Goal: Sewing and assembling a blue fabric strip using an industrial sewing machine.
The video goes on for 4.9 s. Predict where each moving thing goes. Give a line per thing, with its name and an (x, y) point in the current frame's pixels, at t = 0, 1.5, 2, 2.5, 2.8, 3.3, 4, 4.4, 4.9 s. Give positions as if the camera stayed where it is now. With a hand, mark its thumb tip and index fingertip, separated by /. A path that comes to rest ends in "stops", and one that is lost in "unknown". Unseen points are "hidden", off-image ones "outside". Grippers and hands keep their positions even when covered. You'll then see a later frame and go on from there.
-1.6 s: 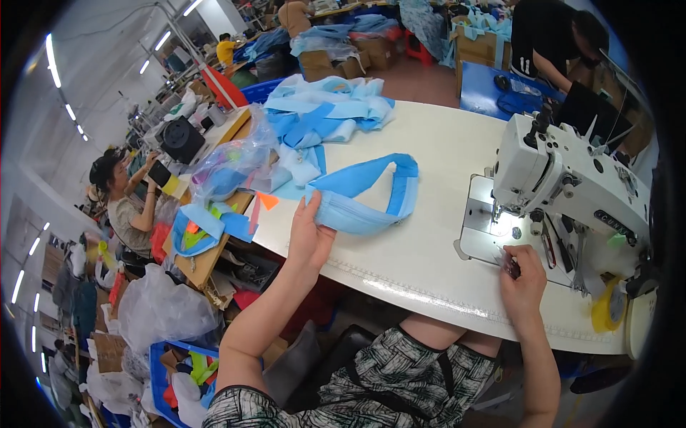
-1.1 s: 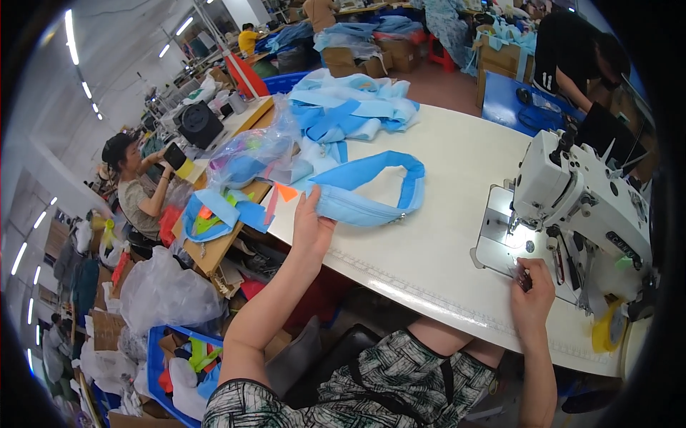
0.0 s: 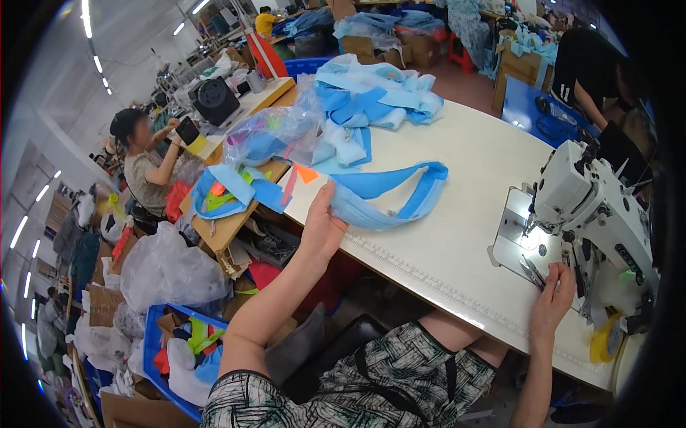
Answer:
light blue fabric loop with zipper: (384, 209) (400, 209) (409, 210) (406, 216) (298, 202) (174, 155) (222, 188) stops
blue zippered fabric loop with white padding: (345, 142) (345, 142) (345, 142) (345, 142) (345, 142) (345, 142) (349, 145) (327, 106) (425, 236)
left hand: (326, 181)/(337, 178) (333, 259)/(338, 198) (373, 254)/(349, 193) (396, 233)/(398, 215) (277, 184)/(284, 179) (148, 147)/(149, 144) (360, 154)/(347, 139) (334, 112)/(327, 102) (420, 274)/(437, 240)
right hand: (554, 269)/(552, 272) (466, 181)/(477, 156) (473, 177)/(481, 155) (470, 183)/(483, 153) (437, 193)/(445, 163) (457, 177)/(463, 161) (458, 177)/(456, 203) (465, 173)/(457, 196) (447, 179)/(448, 191)

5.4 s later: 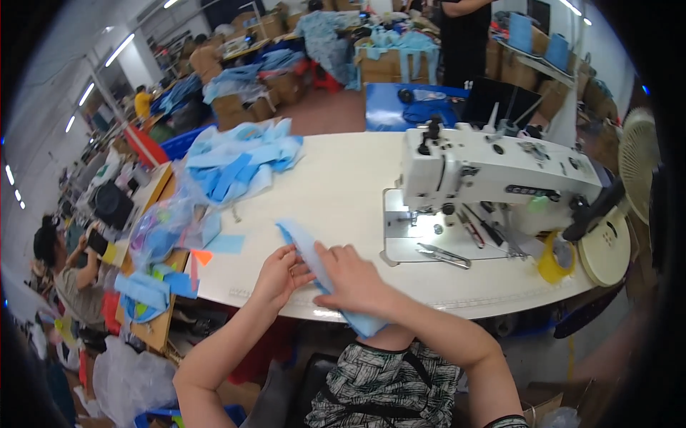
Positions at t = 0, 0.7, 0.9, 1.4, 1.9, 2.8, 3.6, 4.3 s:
blue zippered fabric loop with white padding: (324, 273) (390, 301) (407, 304) (420, 325) (383, 356) (386, 273) (357, 254) (365, 309)
left hand: (296, 251)/(300, 244) (360, 281)/(359, 266) (375, 295)/(367, 266) (399, 292)/(402, 262) (414, 348)/(399, 366) (292, 186)/(374, 221) (247, 201)/(308, 227) (289, 230)/(310, 274)
right hand: (318, 297)/(320, 245) (407, 314)/(406, 282) (448, 298)/(439, 272) (436, 326)/(432, 296) (433, 328)/(450, 272) (422, 338)/(460, 309) (404, 283)/(419, 261) (440, 313)/(433, 322)

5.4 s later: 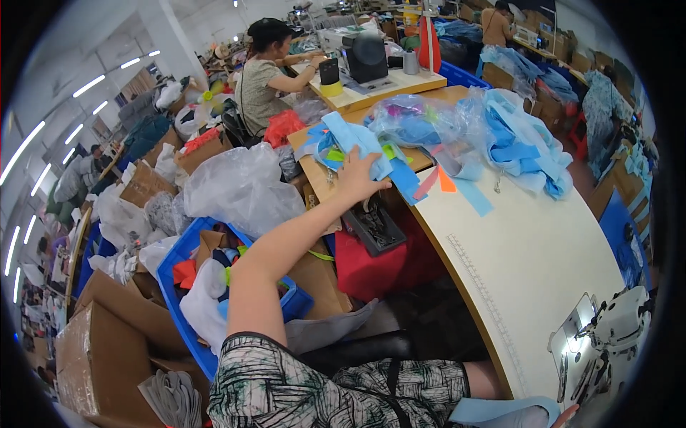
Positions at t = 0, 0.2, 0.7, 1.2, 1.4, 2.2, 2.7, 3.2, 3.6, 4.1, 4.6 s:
light blue fabric loop with zipper: (357, 141) (340, 136) (341, 136) (373, 142) (366, 140) stops
blue zippered fabric loop with white padding: (506, 412) (507, 407) (509, 409) (503, 426) (528, 406) (547, 386) (578, 386) (544, 391) (555, 363) (535, 380) (534, 361)
blue fabric loop with metal zipper pull: (325, 150) (312, 141) (338, 120) (333, 142) (335, 151) stops
left hand: (385, 185)/(376, 155) (357, 146)/(354, 148) (324, 125)/(332, 125) (380, 141)/(362, 122) (498, 230)/(511, 196) (553, 316)/(574, 308) (536, 414)/(545, 400) (576, 377)/(572, 376) (567, 354)/(564, 337) (551, 365)/(546, 347) (562, 328)/(577, 322)
right hand: (571, 401)/(563, 387) (576, 404)/(565, 394) (583, 412)/(573, 391) outside/(556, 419) (587, 388)/(556, 388) outside/(575, 393) (583, 414)/(618, 365) (547, 387)/(597, 349) (549, 406)/(583, 376) outside/(515, 412) (523, 382)/(522, 368)

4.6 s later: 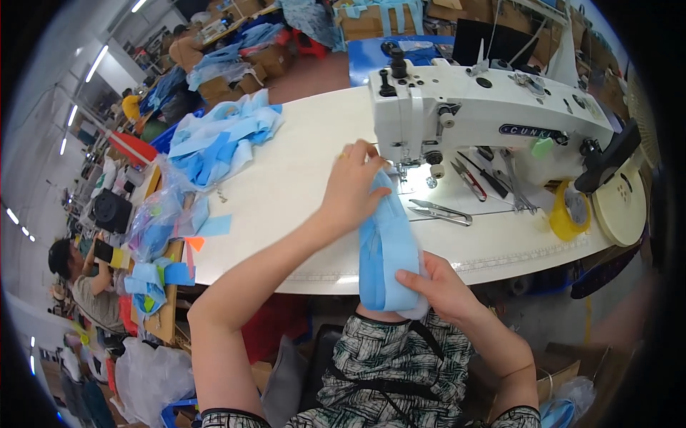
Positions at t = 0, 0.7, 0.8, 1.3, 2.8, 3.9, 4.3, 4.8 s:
metal thread snips: (442, 212) (458, 195) stops
blue zippered fabric loop with white padding: (388, 248) (381, 220) (380, 222) (384, 219) (385, 210) (385, 215) (384, 211) (373, 194)
left hand: (381, 195)/(387, 174) (376, 239)/(403, 223) (376, 239)/(403, 221) (380, 231)/(403, 210) (383, 210)/(398, 196) (389, 215)/(398, 200) (384, 209)/(399, 198) (366, 204)/(371, 185)
right hand: (395, 276)/(387, 264) (453, 232)/(449, 210) (447, 236)/(443, 213) (421, 234)/(419, 218) (420, 240)/(409, 214) (421, 237)/(405, 217) (423, 239)/(407, 213) (416, 236)/(423, 215)

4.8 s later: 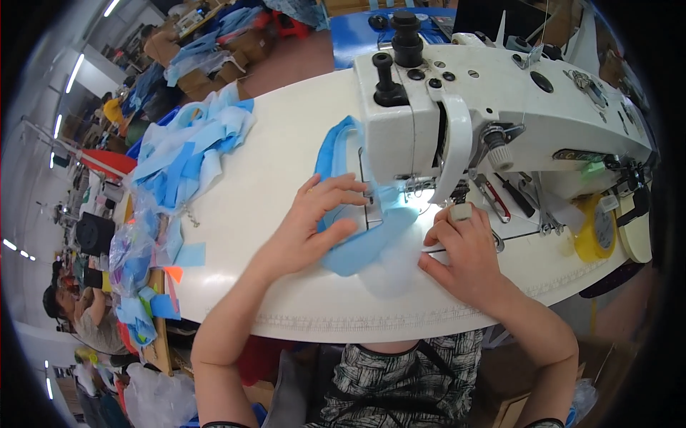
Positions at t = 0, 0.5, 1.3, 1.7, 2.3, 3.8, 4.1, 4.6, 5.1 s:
blue zippered fabric loop with white padding: (370, 214) (360, 262) (350, 277) (343, 252) (335, 255) (387, 279) (377, 278) (372, 250) (373, 262)
left hand: (360, 232)/(366, 204) (332, 305)/(340, 300) (306, 292)/(332, 266) (313, 289)/(304, 252) (260, 236)/(273, 221) (388, 232)/(373, 207) (379, 237)/(385, 234) (319, 205)/(334, 164) (388, 257)/(423, 239)
right hand: (423, 262)/(432, 238) (410, 269)/(407, 236) (388, 295)/(374, 272) (397, 258)/(405, 252) (387, 300)/(386, 291) (405, 356)/(397, 347) (411, 346)/(404, 334) (428, 318)/(424, 303) (419, 318)/(416, 306)

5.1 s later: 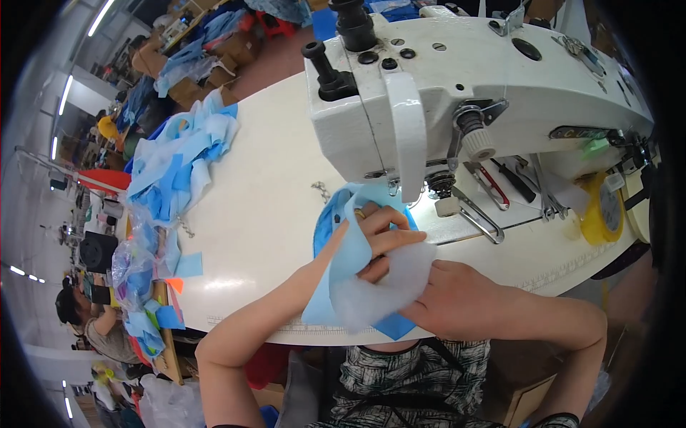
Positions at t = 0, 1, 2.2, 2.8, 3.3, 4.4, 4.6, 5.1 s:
blue zippered fabric loop with white padding: (364, 262) (370, 249) (378, 303) (380, 286) (371, 267) (383, 273) (386, 271) (387, 266)
left hand: (380, 256)/(416, 235) (348, 245)/(356, 223) (321, 385)/(331, 367) (394, 289)/(397, 241) (376, 286)/(374, 230) (379, 279)/(404, 234) (379, 275)/(405, 235) (382, 217)/(390, 205)
right hand: (416, 317)/(413, 305) (449, 322)/(453, 308) (432, 308)/(423, 295) (414, 342)/(415, 333) (421, 334)/(411, 328) (434, 326)/(425, 313) (436, 326)/(422, 314) (422, 310)/(413, 295)

